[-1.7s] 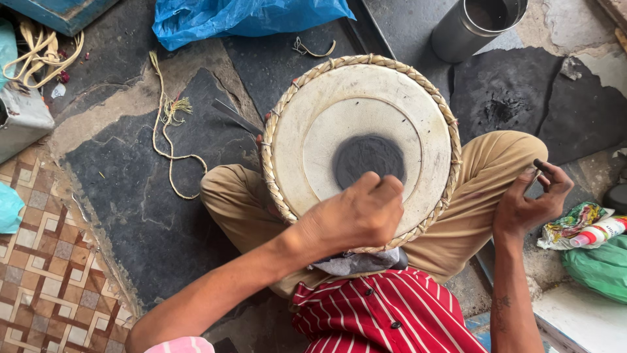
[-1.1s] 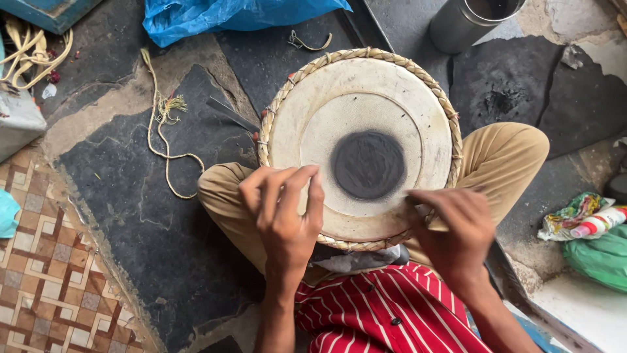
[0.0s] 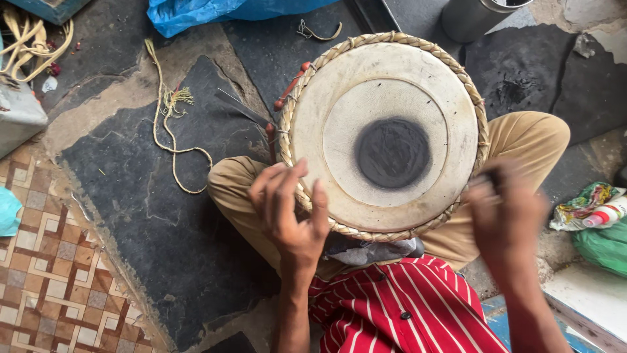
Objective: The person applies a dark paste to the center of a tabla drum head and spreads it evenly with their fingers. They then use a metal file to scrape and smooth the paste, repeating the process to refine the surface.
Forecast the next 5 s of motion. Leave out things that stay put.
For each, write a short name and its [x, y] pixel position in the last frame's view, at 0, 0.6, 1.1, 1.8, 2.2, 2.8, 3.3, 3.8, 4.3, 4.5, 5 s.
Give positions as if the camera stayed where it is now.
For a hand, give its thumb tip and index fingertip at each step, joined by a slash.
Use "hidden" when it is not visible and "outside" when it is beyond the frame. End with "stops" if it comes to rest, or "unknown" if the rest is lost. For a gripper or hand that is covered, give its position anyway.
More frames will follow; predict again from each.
thin flat metal file: [242, 108] [242, 108] [242, 108] [242, 108] [242, 108] [242, 108] [242, 108] [234, 100] [286, 81] [318, 70] [457, 20]
left hand: [315, 180]/[299, 162] [296, 122]/[262, 95] [303, 105]/[290, 83] [299, 107]/[288, 87] [299, 105]/[289, 88] [300, 102]/[290, 85] [292, 107]/[284, 90] [260, 90]/[220, 103] [313, 27]/[312, 15] [407, 20]/[409, 12] [395, 51]/[403, 35]
right hand: [472, 187]/[481, 169] [418, 209]/[411, 166] [392, 202]/[394, 154] [394, 203]/[404, 153] [389, 206]/[399, 152] [380, 208]/[378, 160] [390, 196]/[389, 152] [386, 197]/[394, 148] [371, 211]/[403, 157] [362, 217]/[399, 162] [376, 204]/[386, 155]

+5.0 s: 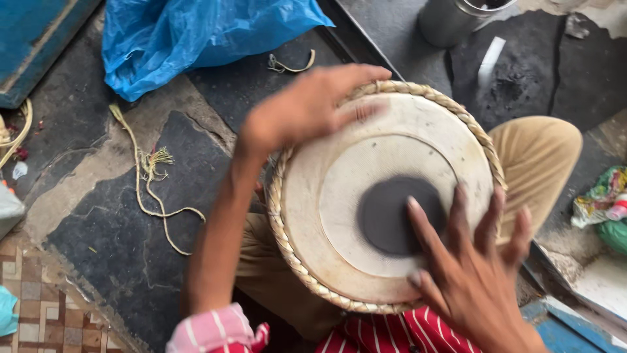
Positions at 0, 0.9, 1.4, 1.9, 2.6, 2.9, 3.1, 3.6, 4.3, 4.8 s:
tabla drum: [386, 196] [388, 199] [388, 201] [389, 202] [387, 209] [397, 205] stops
black sheet: [537, 71] [537, 71] [537, 71] [537, 71] [537, 71] [537, 71] [537, 71] [537, 71] [511, 95] [499, 123]
left hand: [388, 93]/[392, 70] [373, 87]/[379, 72] [369, 85]/[378, 71] [370, 83]/[380, 70] [392, 113]/[379, 60] [485, 281]/[471, 193] [488, 283]/[474, 198] [478, 230]/[476, 169] [460, 309]/[435, 222] [318, 197]/[286, 165]
right hand: [397, 267]/[398, 208] [400, 273]/[407, 210] [390, 264]/[389, 209] [397, 264]/[412, 200] [475, 194]/[495, 149] unknown

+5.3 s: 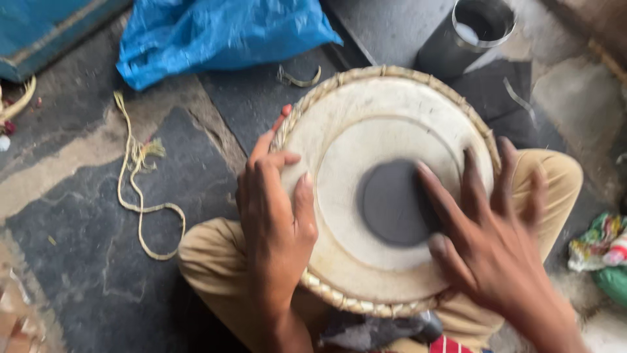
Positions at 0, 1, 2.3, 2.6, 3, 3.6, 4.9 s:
tabla drum: [387, 190] [384, 191] [384, 189] [392, 188] [406, 172] [413, 159] [401, 176]
left hand: [308, 178]/[293, 159] [306, 182]/[299, 168] [302, 190]/[297, 172] [300, 192]/[292, 171] [320, 206]/[282, 167] [332, 203]/[294, 173] [325, 246]/[297, 217]
right hand: [422, 250]/[416, 184] [418, 259]/[421, 194] [410, 241]/[403, 186] [369, 266]/[364, 198] [408, 139]/[392, 93] [406, 120]/[395, 67] [487, 276]/[468, 227]

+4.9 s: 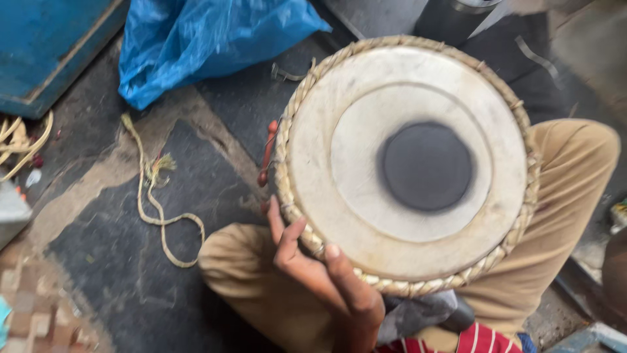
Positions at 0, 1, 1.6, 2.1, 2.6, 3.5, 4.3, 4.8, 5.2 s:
tabla drum: [408, 165] [414, 160] [392, 187] [347, 190] [338, 192] [361, 197] [365, 188] stops
left hand: [334, 246]/[304, 219] [340, 244]/[315, 229] [313, 266]/[279, 229] [445, 261]/[422, 157] [429, 242]/[436, 168] [490, 236]/[511, 162] [488, 302]/[495, 227] [452, 304]/[413, 208] [437, 302]/[393, 224]
right hand: [515, 259]/[488, 209] [411, 192]/[386, 123] [452, 60]/[404, 38] [496, 35]/[400, 49] [438, 74]/[379, 75] [460, 106]/[417, 92] [483, 85]/[441, 88] [496, 90]/[451, 95] [493, 91]/[448, 95]

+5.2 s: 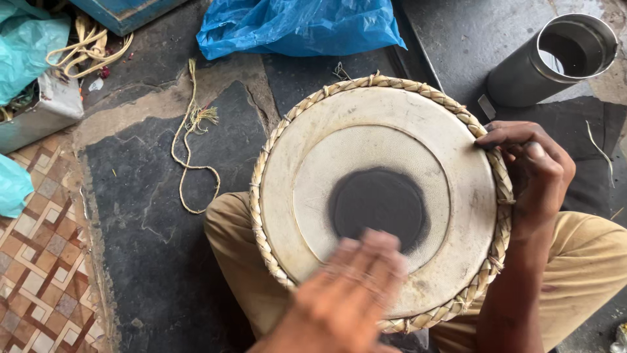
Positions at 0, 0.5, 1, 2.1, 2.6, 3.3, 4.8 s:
tabla drum: [381, 203] [390, 200] [395, 184] [353, 183] [357, 177] [364, 184] [378, 166]
left hand: [405, 328]/[392, 241] [407, 310]/[375, 218] [363, 227]/[331, 173] [372, 110]/[338, 34] [448, 183]/[460, 121] [459, 230]/[478, 180] [433, 351]/[433, 342]
right hand: [539, 155]/[493, 144] [545, 154]/[505, 141] [550, 133]/[505, 129] [488, 126]/[463, 134] [500, 136]/[491, 135] [507, 138]/[499, 141] [535, 104]/[507, 109]

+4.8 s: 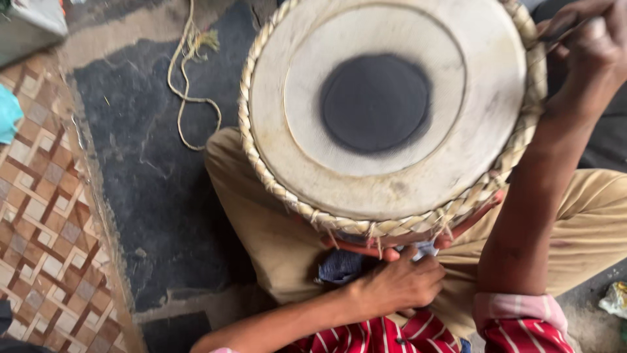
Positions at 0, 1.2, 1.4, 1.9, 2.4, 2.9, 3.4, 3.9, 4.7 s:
tabla drum: [392, 98] [377, 100] [377, 101] [378, 101] [404, 116] [409, 125] [412, 136] [406, 126] [397, 130]
smooth dark polishing stone: hidden hidden hidden [321, 173] [364, 92] [296, 26] hidden hidden hidden
left hand: [422, 292]/[423, 284] [453, 309]/[460, 296] [450, 327]/[450, 316] [350, 184]/[335, 156] [379, 95]/[360, 86] [323, 15]/[322, 5] [408, 104]/[413, 99] [335, 15]/[333, 5] [381, 43]/[382, 35]
right hand: [598, 18]/[557, 30] [568, 47]/[537, 52] [569, 38]/[537, 46] [559, 49]/[536, 53] [577, 66]/[564, 61] [576, 80]/[566, 79] [573, 85]/[557, 85] [573, 78]/[552, 76] [568, 72]/[543, 73]

